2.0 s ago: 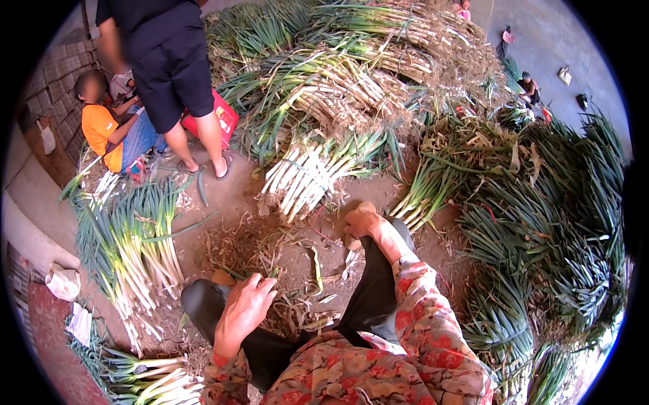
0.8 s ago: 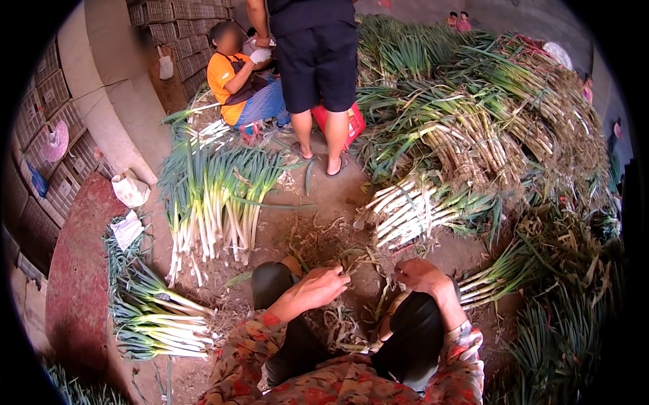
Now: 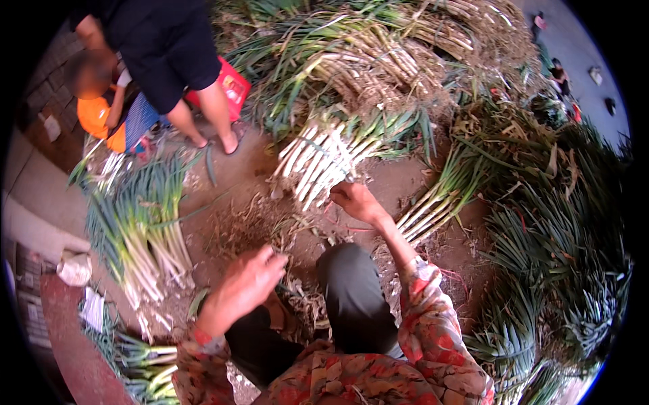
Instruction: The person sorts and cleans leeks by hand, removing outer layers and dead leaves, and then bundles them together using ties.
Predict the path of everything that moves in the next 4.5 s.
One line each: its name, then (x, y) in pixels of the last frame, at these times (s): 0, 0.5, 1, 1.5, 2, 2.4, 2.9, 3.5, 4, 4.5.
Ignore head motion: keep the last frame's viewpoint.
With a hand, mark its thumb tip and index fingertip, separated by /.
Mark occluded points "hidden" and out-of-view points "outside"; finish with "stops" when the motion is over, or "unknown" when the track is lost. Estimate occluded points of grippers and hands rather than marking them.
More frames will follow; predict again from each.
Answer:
tied bundle of unpeeled leeks: (335, 153) (335, 153) (340, 145) (341, 142) (367, 162) (365, 164) (361, 166) (340, 223) (335, 212) (331, 213)
green strip tie: hidden (307, 143) (311, 149) (315, 154) (348, 186) (359, 192) (358, 193) (309, 282) (301, 276) (309, 286)
left hand: (279, 273)/(279, 260) (283, 284)/(296, 267) (289, 286)/(299, 269) (296, 277)/(307, 262) (301, 217)/(305, 207) (349, 175)/(346, 175) (345, 175)/(339, 179) (297, 261)/(290, 254) (297, 252)/(282, 244) (309, 248)/(291, 243)
right hand: (332, 197)/(330, 193) (310, 164)/(318, 146) (317, 158)/(325, 158) (325, 164)/(327, 169) (362, 200)/(364, 205) (398, 183)/(395, 186) (392, 177)/(385, 183) (350, 257)/(347, 267) (376, 178)/(383, 168) (373, 167)/(383, 174)

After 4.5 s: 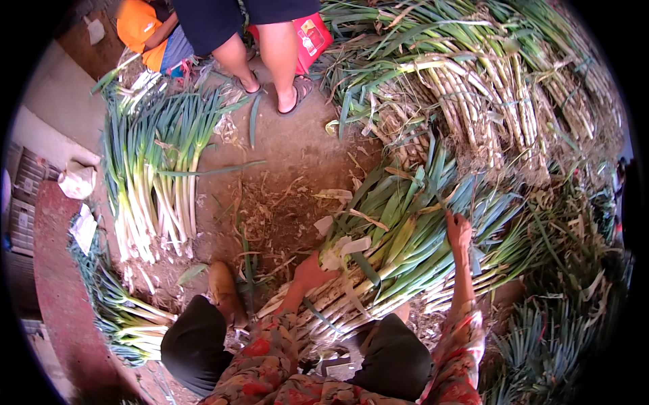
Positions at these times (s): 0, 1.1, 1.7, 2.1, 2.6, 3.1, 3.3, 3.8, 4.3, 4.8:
tied bundle of unpeeled leeks: (383, 248) (310, 240) (320, 217) (317, 214) (333, 186) (325, 195) (324, 195) (315, 201) (311, 196) (311, 204)
green strip tie: (322, 318) hidden (314, 297) (318, 296) (337, 256) (327, 245) (319, 246) (314, 261) hidden hidden
left hand: (339, 272)/(319, 252) (279, 272)/(263, 262) (290, 281)/(271, 272) (294, 276)/(279, 275) (309, 241)/(290, 241) (287, 277)/(286, 264) (287, 270)/(290, 261) (303, 270)/(306, 271) (338, 273)/(322, 271) (312, 279)/(311, 276)
right hand: (449, 211)/(454, 221) (311, 174)/(321, 171) (350, 261)/(367, 254) (342, 254)/(347, 249) (361, 209)/(374, 207) (360, 275)/(372, 262) (341, 257)/(348, 238) (334, 266)/(341, 263) (309, 249)/(309, 241) (313, 258)/(316, 258)

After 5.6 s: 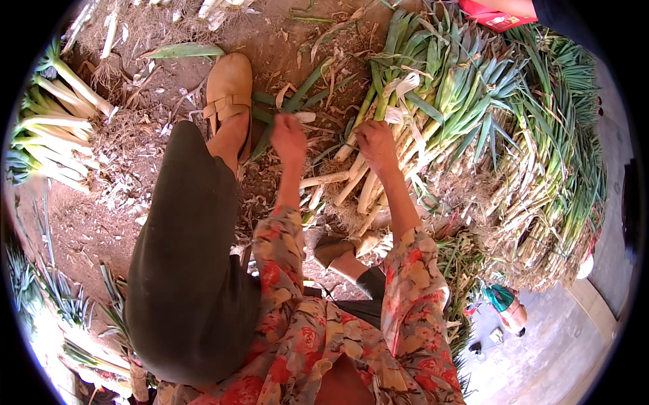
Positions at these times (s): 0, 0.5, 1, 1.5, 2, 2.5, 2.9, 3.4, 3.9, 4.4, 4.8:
tied bundle of unpeeled leeks: (416, 116) (411, 115) (420, 124) (418, 123) (429, 127) (439, 133) (441, 134) (432, 144) (425, 131) (418, 115) (465, 133)
green strip tie: hidden hidden hidden (373, 180) (354, 178) (345, 185) (348, 184) (353, 183) (358, 182) (341, 181) (396, 166)
left hand: (298, 119)/(298, 123) (332, 155)/(331, 152) (340, 151)/(339, 149) (350, 155)/(342, 156) (336, 157)/(330, 158) (323, 156)/(317, 160) (330, 163)/(326, 167) (338, 177)/(330, 174) (329, 159)/(323, 149) (324, 148)/(320, 147) (364, 138)/(368, 138)
right hand: (361, 138)/(359, 135) (356, 154)/(360, 146) (350, 190)/(356, 190) (397, 196)/(401, 190) (377, 188)/(376, 193) (376, 199)/(379, 198) (353, 181)/(356, 181) (344, 195)/(350, 197) (389, 199)/(390, 195) (381, 178)/(362, 178) (420, 199)/(414, 181)

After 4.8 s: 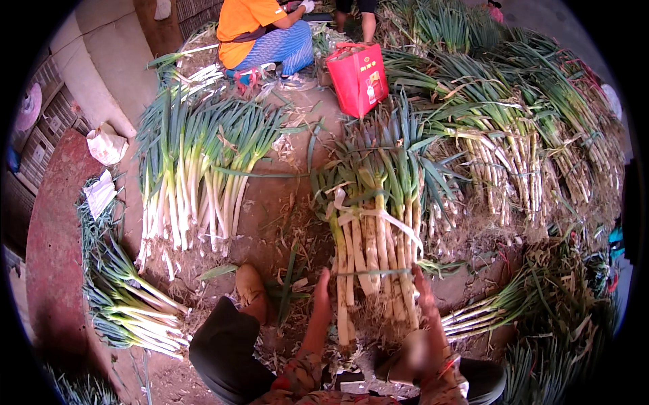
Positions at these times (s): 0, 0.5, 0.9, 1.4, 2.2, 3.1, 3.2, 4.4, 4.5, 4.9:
tied bundle of unpeeled leeks: (375, 213) (371, 215) (370, 218) (373, 235) stops
green strip tie: (373, 272) (366, 278) (361, 283) (345, 325) outside (377, 321) (391, 319) hidden hidden hidden
left hand: (324, 273)/(337, 270) (328, 297)/(334, 298) (328, 304)/(337, 306) (323, 309)/(336, 311) outside/(340, 404) (313, 310)/(320, 302) (325, 316)/(330, 310) (128, 275)/(122, 276) (128, 258)/(131, 255) (246, 254)/(256, 251)
right hand: (417, 277)/(409, 268) (401, 275)/(398, 276) (400, 299)/(387, 292) (357, 363)/(356, 366) outside (439, 346)/(441, 341) (449, 346)/(450, 341) (404, 319)/(407, 322) (404, 311)/(402, 321) (369, 318)/(367, 321)

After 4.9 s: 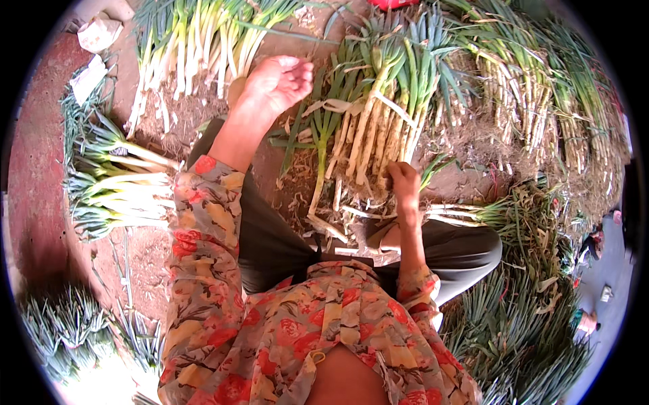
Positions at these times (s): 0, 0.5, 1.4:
single unpeeled leek: (321, 157) (323, 151) (387, 172)
left hand: (298, 53)/(308, 54) (287, 43)/(297, 42) (394, 171)/(404, 182)
right hand: (388, 163)/(383, 169) (313, 194)/(323, 196) (389, 231)/(404, 215)

